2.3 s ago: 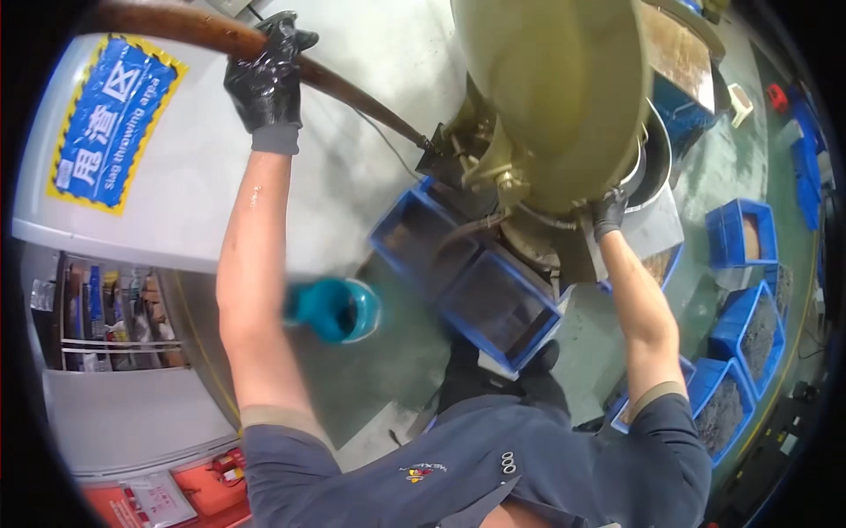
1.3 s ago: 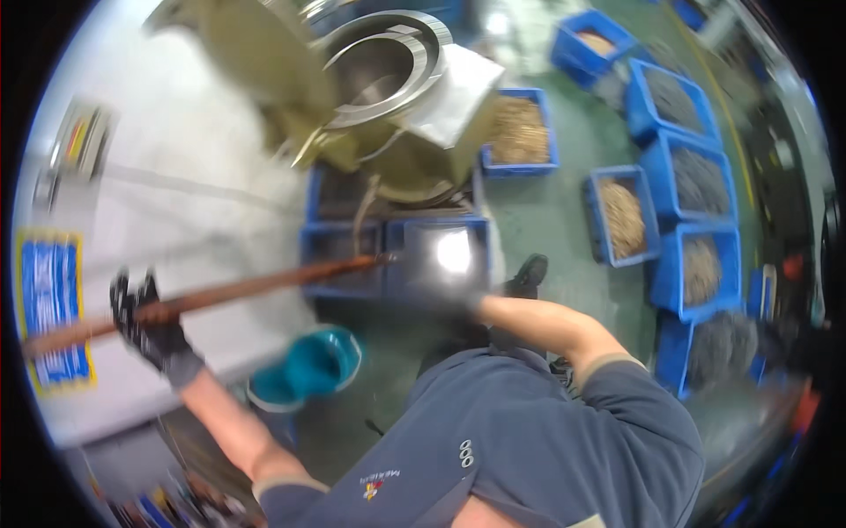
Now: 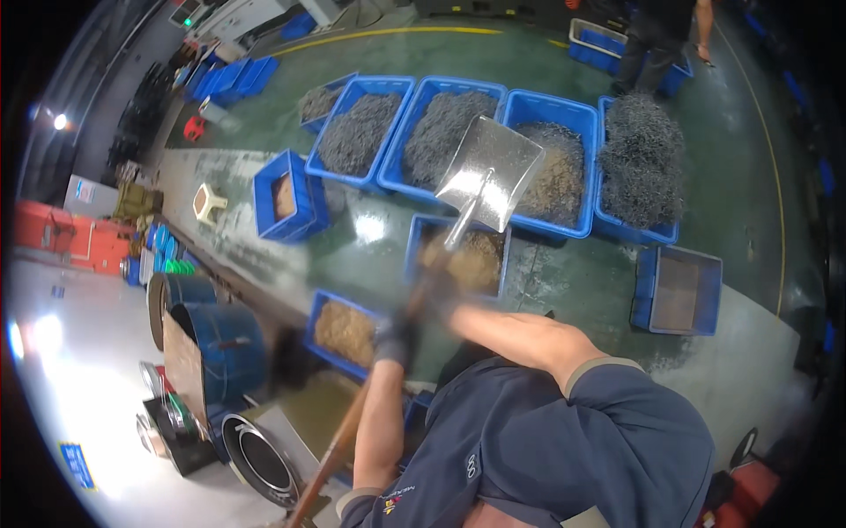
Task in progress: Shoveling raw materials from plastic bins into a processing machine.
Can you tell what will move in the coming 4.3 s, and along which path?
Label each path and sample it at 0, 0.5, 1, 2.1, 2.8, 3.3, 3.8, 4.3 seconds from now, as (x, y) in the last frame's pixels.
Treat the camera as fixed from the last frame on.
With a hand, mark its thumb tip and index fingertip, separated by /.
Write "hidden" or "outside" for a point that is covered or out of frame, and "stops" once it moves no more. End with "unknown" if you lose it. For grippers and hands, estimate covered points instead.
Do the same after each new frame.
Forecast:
metal shovel with wooden handle: (426, 285) (471, 215) (500, 241) (497, 266) (468, 234) (492, 229) (501, 237) (510, 238)
left hand: (414, 322)/(406, 309) (441, 281)/(432, 281) (485, 286)/(476, 292) (469, 310)/(462, 311) (462, 283)/(451, 282) (463, 284)/(457, 289) (465, 287)/(456, 282) (467, 281)/(459, 271)
right hand: (417, 266)/(422, 274) (510, 158)/(498, 164) (542, 126)/(533, 127) (526, 207)/(522, 195) (568, 120)/(553, 124) (552, 123)/(542, 128) (542, 140)/(538, 151) (539, 131)/(535, 140)

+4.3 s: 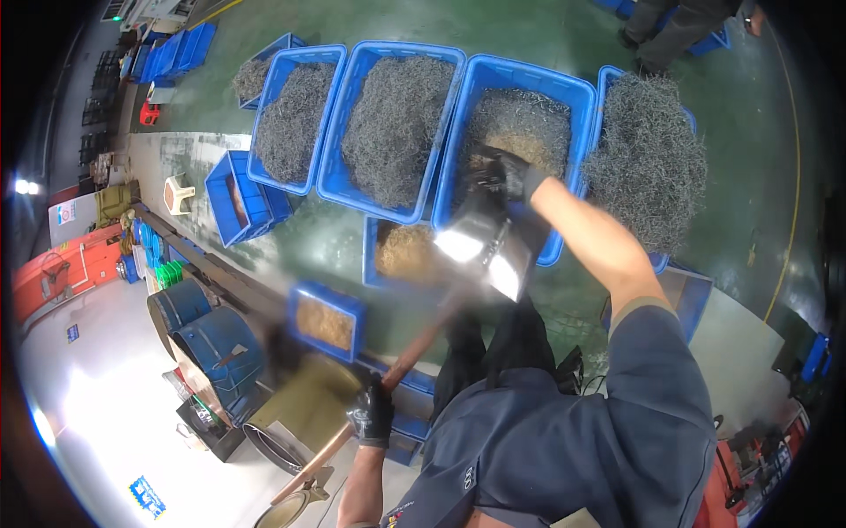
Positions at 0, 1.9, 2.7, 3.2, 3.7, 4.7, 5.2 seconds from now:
metal shovel with wooden handle: (435, 325) (414, 294) (400, 283) (426, 283) (437, 293) (415, 316) (429, 313)
left hand: (385, 388)/(377, 380) (377, 354)/(371, 347) (395, 353)/(394, 346) (411, 383)/(422, 384) (418, 388)/(430, 392) (406, 383)/(406, 383) (388, 390)/(382, 390)
right hand: (489, 155)/(485, 162) (456, 203)/(438, 179) (555, 145)/(550, 136) (494, 155)/(483, 146) (465, 165)/(452, 161) (526, 148)/(518, 136) (515, 160)/(523, 155)

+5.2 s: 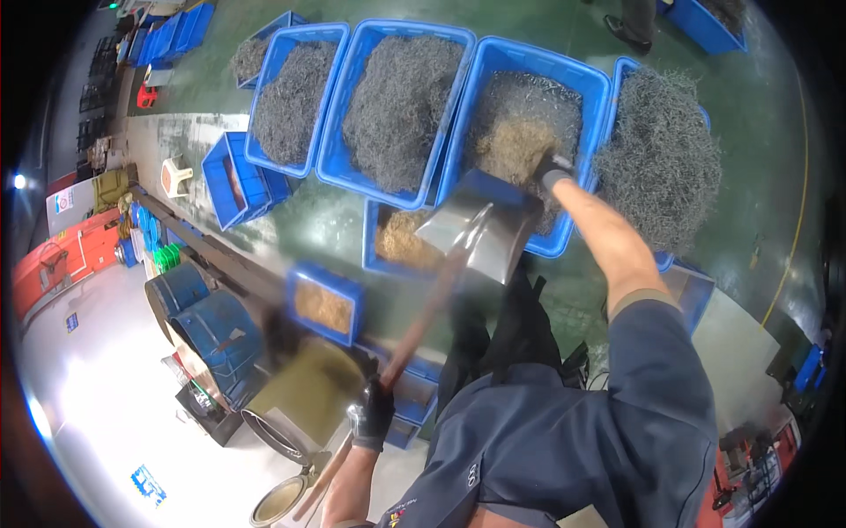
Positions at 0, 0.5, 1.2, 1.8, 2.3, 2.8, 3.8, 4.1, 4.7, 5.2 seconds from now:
metal shovel with wooden handle: (428, 309) (431, 306) (428, 306) (424, 316) (395, 352) (322, 392) (335, 451) (366, 418) (367, 396) (350, 380)
left hand: (387, 388)/(381, 388) (387, 374)/(384, 370) (405, 345)/(401, 340) (411, 365)/(404, 361) (402, 396)/(393, 391) (346, 419)/(341, 416) (348, 464)/(351, 457) (391, 463)/(397, 457) (352, 461)/(362, 458) (331, 442)/(336, 436)
right hand: (520, 150)/(528, 144) (524, 185)/(519, 174) (512, 123)/(505, 96) (504, 141)/(489, 148) (464, 217)/(451, 230) (406, 351)/(402, 339) (328, 445)/(322, 442) (353, 397)/(360, 399) (392, 382)/(394, 382) (375, 370)/(376, 370)

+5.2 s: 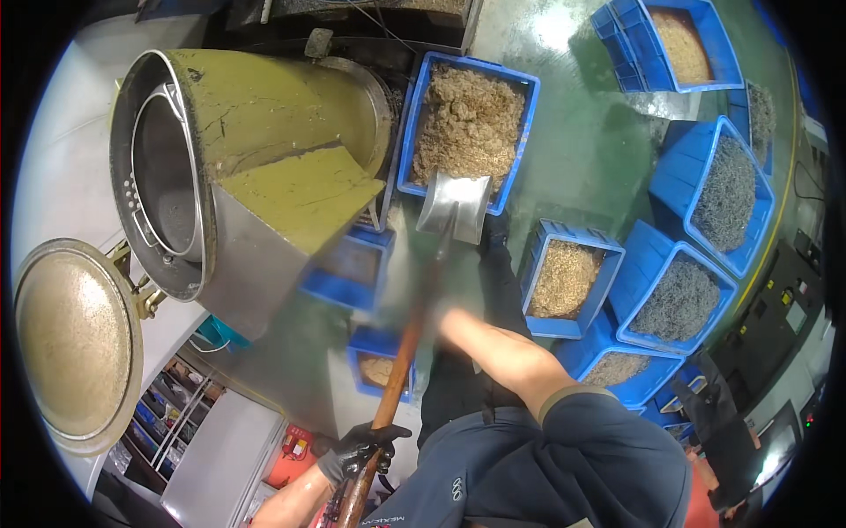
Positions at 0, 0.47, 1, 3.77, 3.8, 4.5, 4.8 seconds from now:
metal shovel with wooden handle: (422, 310) (417, 313) (416, 310) (428, 313) (420, 322) (384, 372) (297, 406)
scoop of brass shavings: hidden hidden hidden (472, 163) (465, 169) (467, 22) (221, 67)
left hand: (390, 438)/(405, 435) (402, 411)/(409, 414) (409, 402)/(412, 411) (399, 425)/(397, 429) (398, 427)/(395, 430) (372, 486)/(372, 476) (373, 515)/(370, 505)
right hand: (409, 285)/(408, 286) (417, 267)/(415, 267) (422, 264)/(421, 272) (429, 278)/(426, 278) (435, 279)/(432, 279) (383, 300)/(385, 304) (262, 311)/(270, 312)

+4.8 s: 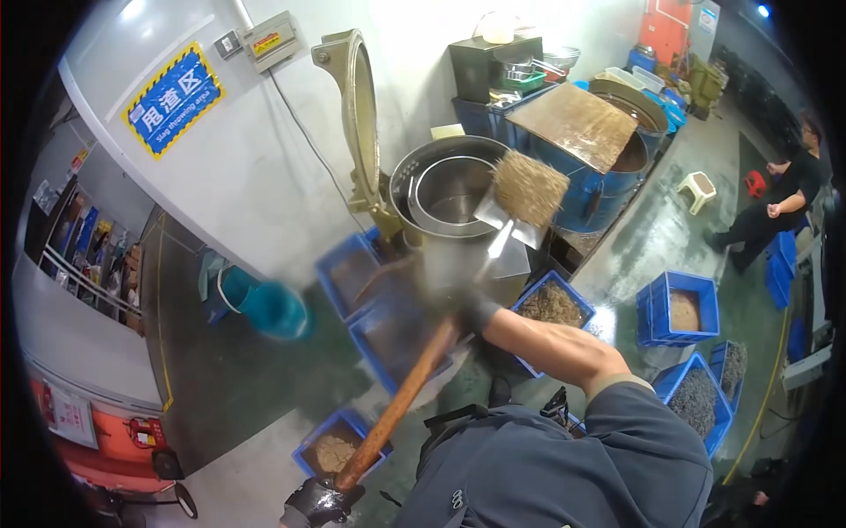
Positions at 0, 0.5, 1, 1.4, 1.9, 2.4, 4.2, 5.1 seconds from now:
metal shovel with wooden handle: (452, 326) (417, 260) (436, 294) (448, 292) (446, 293) (467, 293) (525, 304) (464, 361)
scoop of brass shavings: (529, 187) (464, 161) (475, 203) stops
left hand: (344, 494)/(348, 483) (382, 446)/(370, 451) (405, 461)/(398, 462) (402, 476)/(403, 480) (411, 497)/(402, 490) (417, 480)/(411, 483) (573, 260)/(570, 251) (404, 370)/(413, 352)
right hand: (459, 279)/(459, 285) (414, 224)/(411, 226) (427, 251)/(421, 259) (442, 265)/(431, 274) (445, 276)/(429, 293) (475, 274)/(449, 288) (510, 320)/(503, 312) (481, 350)/(463, 348)

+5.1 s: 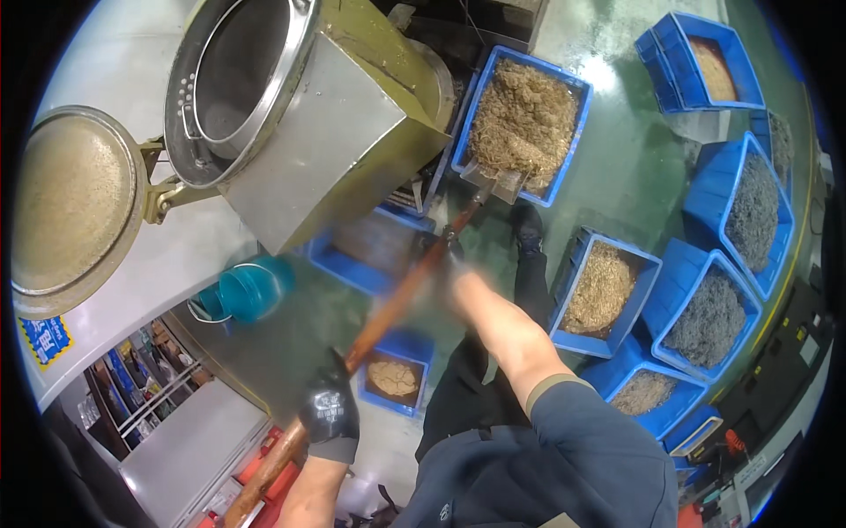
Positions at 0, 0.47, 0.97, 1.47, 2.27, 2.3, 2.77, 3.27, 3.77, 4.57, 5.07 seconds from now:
metal shovel with wooden handle: (418, 277) (445, 281) (473, 265) (476, 273) (464, 291) (462, 292) (456, 316) (413, 380) (360, 405) (167, 374) (247, 320)
scoop of brass shavings: hidden (502, 160) (526, 141) (525, 136) (510, 159) (508, 158) (507, 171) (511, 191) outside (126, 101) (203, 89)
left hand: (331, 382)/(326, 352) (376, 403)/(367, 378) (404, 405)/(394, 386) (400, 455)/(388, 461) (398, 449)/(391, 451) (397, 448)/(390, 450) (379, 471)/(373, 473) (322, 525)/(316, 527) (303, 526)/(298, 525) outside (378, 522)/(383, 521)
right hand: (444, 223)/(421, 231) (451, 235)/(450, 239) (473, 236)/(472, 238) (468, 254)/(467, 256) (462, 266)/(460, 270) (461, 266)/(459, 269) (456, 279)/(456, 284) (442, 292)/(442, 298) (401, 260)/(403, 267) (163, 263)/(171, 273) (203, 247)/(204, 260)

